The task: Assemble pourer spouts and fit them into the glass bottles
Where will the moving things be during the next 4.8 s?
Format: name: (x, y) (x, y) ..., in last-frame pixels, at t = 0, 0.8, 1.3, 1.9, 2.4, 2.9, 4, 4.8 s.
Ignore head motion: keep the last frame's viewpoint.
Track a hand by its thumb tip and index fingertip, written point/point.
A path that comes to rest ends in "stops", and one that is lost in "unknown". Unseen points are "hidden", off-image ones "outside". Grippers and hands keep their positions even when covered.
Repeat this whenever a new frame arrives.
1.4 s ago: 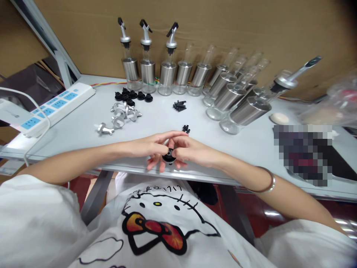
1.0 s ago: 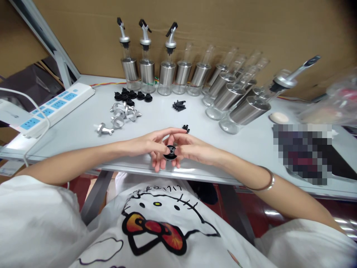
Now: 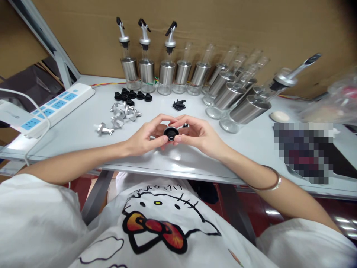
silver pourer spout with black stopper: (171, 133) (167, 138) (170, 131) (169, 129) (171, 129) (172, 126) (171, 124) (170, 130)
black spout lever: hidden hidden hidden hidden (182, 103) (184, 104) (175, 115) (170, 120)
left hand: (171, 140)/(176, 124) (164, 146)/(171, 130) (170, 143)/(171, 131) (168, 140)/(174, 135) (169, 138)/(177, 133) (169, 137)/(176, 130) (170, 138)/(175, 128) (170, 144)/(174, 131)
right hand: (173, 141)/(176, 132) (169, 147)/(173, 138) (172, 138)/(175, 136) (191, 106)/(185, 103) (185, 106)/(184, 107) (186, 105)/(187, 106) (180, 121)/(182, 123) (172, 135)/(177, 132)

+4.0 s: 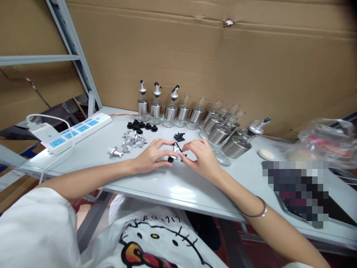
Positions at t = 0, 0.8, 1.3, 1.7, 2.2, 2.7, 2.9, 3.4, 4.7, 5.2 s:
silver pourer spout with black stopper: (173, 153) (173, 158) (173, 156) (189, 146) (204, 133) (206, 132) (210, 131) (222, 132) (191, 138) (188, 140)
black spout lever: (177, 147) (174, 150) (175, 148) (193, 139) hidden hidden hidden hidden (201, 122) (194, 126)
glass bottle with steel sleeve: (183, 113) (183, 113) (183, 113) (183, 113) (183, 113) (183, 113) (182, 114) (192, 100) (174, 170) (175, 171)
left hand: (172, 165)/(177, 157) (171, 171)/(176, 160) (172, 169)/(176, 159) (177, 126)/(177, 107) (173, 104)/(179, 95) (175, 102)/(176, 86) (186, 103)/(190, 89) (197, 89)/(198, 73) (173, 195)/(186, 178) (177, 199)/(184, 178)
right hand: (181, 152)/(183, 154) (174, 163)/(178, 161) (175, 162)/(175, 151) (189, 143)/(184, 134) (194, 139)/(193, 133) (196, 138)/(195, 132) (199, 137)/(198, 131) (212, 139)/(215, 128) (175, 171)/(191, 126) (180, 165)/(178, 140)

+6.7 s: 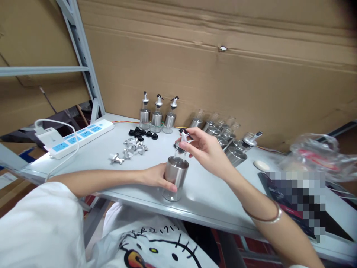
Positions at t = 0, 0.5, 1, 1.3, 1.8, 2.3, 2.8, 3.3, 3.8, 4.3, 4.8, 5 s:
silver pourer spout with black stopper: (183, 143) (193, 105) (186, 108) stops
black spout lever: (184, 132) (194, 98) (187, 102) stops
glass bottle with steel sleeve: (176, 173) (185, 122) (181, 124) stops
silver pourer spout body: hidden hidden hidden hidden hidden (133, 149) (140, 151) (173, 171) stops
left hand: (178, 194)/(182, 177) (178, 164)/(174, 154) (177, 168)/(175, 156) (174, 165)/(176, 161) (143, 141)/(143, 136) (138, 155)/(139, 149) (144, 156)/(145, 151) (171, 184)/(172, 173) (176, 186)/(180, 172) (173, 185)/(177, 177) (174, 183)/(180, 174) (173, 182)/(180, 175)
right hand: (177, 146)/(180, 139) (188, 104)/(191, 99) (183, 109)/(185, 103) (183, 131)/(181, 124) (189, 154)/(185, 153) (190, 155)/(185, 154) (190, 155)/(185, 154) (181, 167)/(176, 167) (181, 168)/(180, 168) (189, 162)/(185, 163) (189, 161)/(187, 161) (184, 164)/(184, 163)

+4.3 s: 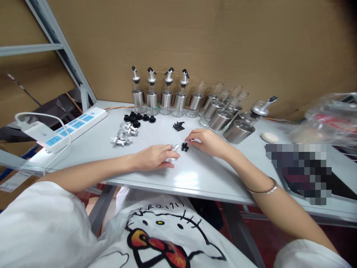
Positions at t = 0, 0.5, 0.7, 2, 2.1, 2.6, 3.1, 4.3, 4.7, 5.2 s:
silver pourer spout body: (173, 152) (174, 151) (174, 151) (173, 149) (173, 150) (173, 152) (173, 152) (174, 150) (178, 144) (189, 130)
small black spout cap: (186, 144) (187, 137) (182, 140) (179, 142) (180, 143) (179, 146) (178, 146) hidden hidden hidden
left hand: (173, 166)/(177, 158) (173, 164)/(179, 155) (173, 163)/(180, 155) (172, 162)/(177, 154) (172, 163)/(177, 155) (172, 165)/(176, 158) (168, 162)/(174, 158) (165, 159)/(173, 158) (170, 156)/(173, 145) (135, 119)/(136, 121)
right hand: (189, 142)/(185, 143) (189, 140)/(188, 140) (184, 144)/(184, 143) (181, 145)/(178, 143) (181, 147)/(179, 144) (181, 148)/(177, 148) (179, 149)/(178, 150) (175, 148)/(177, 150) (182, 138)/(180, 138) (197, 125)/(190, 125)

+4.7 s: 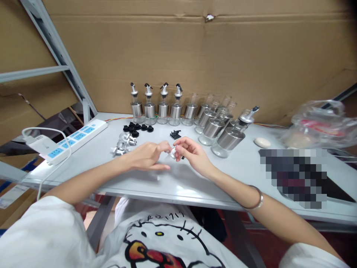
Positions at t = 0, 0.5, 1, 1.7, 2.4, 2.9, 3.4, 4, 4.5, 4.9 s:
silver pourer spout body: (173, 152) (183, 139) (181, 137) (176, 151) (172, 154) (173, 150) (171, 154) (172, 157) (170, 160) (171, 160)
black ribbed stopper: (135, 134) (135, 134) (150, 133) (161, 152) (163, 154) (164, 150) (163, 153) (165, 156) stops
left hand: (167, 164)/(170, 153) (134, 130)/(135, 131) (144, 130)/(145, 131) (159, 148)/(155, 151) (161, 150)/(158, 152) (166, 155)/(164, 149) (167, 157)/(163, 152) (163, 158)/(164, 159) (168, 157)/(161, 160) (165, 162)/(165, 161)
right hand: (177, 147)/(175, 147) (189, 134)/(184, 135) (186, 138)/(187, 136) (178, 151)/(176, 149) (175, 155)/(172, 152) (178, 153)/(175, 151) (175, 158)/(174, 159) (171, 158)/(174, 165) (176, 160)/(172, 159) (171, 160)/(176, 167)

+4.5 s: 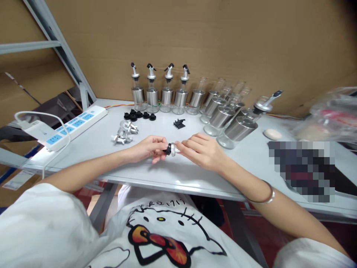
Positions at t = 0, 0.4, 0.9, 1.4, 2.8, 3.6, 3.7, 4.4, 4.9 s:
left hand: (172, 147)/(164, 149) (168, 152)/(168, 151) (169, 155)/(167, 152) (170, 154)/(165, 150) (170, 158)/(164, 152) (169, 158)/(166, 161) (169, 155)/(167, 156) (169, 149)/(171, 143) (169, 145)/(172, 142)
right hand: (180, 150)/(176, 148) (175, 150)/(179, 157) (174, 152)/(177, 159) (176, 155)/(176, 153) (173, 158)/(179, 164) (171, 155)/(177, 163) (172, 151)/(176, 159) (176, 146)/(175, 150) (173, 148)/(172, 142)

